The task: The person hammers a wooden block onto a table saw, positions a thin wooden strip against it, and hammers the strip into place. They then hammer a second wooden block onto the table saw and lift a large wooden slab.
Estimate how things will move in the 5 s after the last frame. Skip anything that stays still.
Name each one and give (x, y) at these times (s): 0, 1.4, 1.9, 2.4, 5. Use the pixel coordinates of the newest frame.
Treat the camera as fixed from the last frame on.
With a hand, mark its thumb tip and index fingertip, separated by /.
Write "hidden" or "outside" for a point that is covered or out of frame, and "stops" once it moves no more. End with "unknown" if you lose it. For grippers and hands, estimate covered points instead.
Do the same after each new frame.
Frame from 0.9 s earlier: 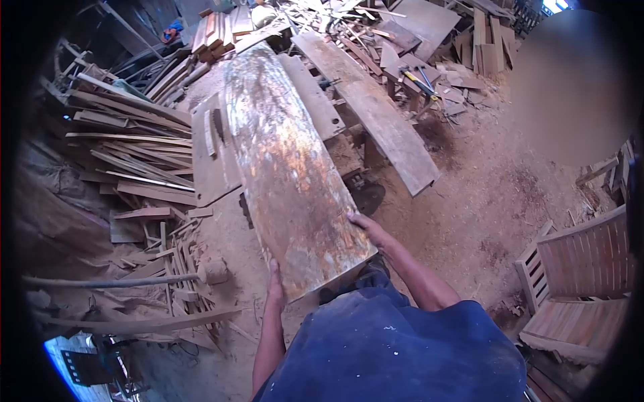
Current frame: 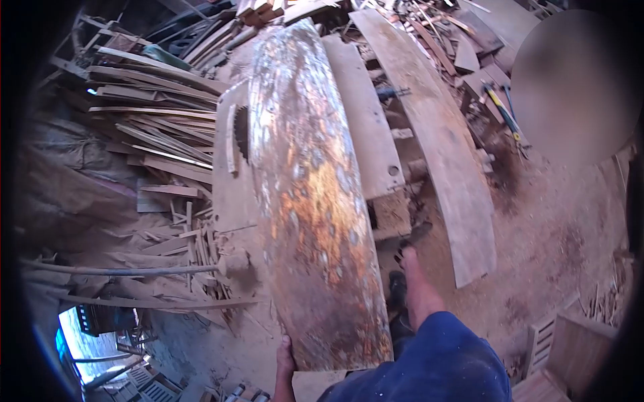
large weathered wooden slab: (312, 181) (313, 172) (284, 222) (271, 289) (256, 321)
left hand: (283, 336)/(295, 335) (286, 337)/(301, 333) (284, 337)/(304, 325) (272, 347)/(296, 334) (218, 321)/(248, 306)
right hand: (401, 241)/(402, 239) (397, 266)/(390, 267) (384, 326)/(378, 309) (366, 349)/(368, 325) unknown

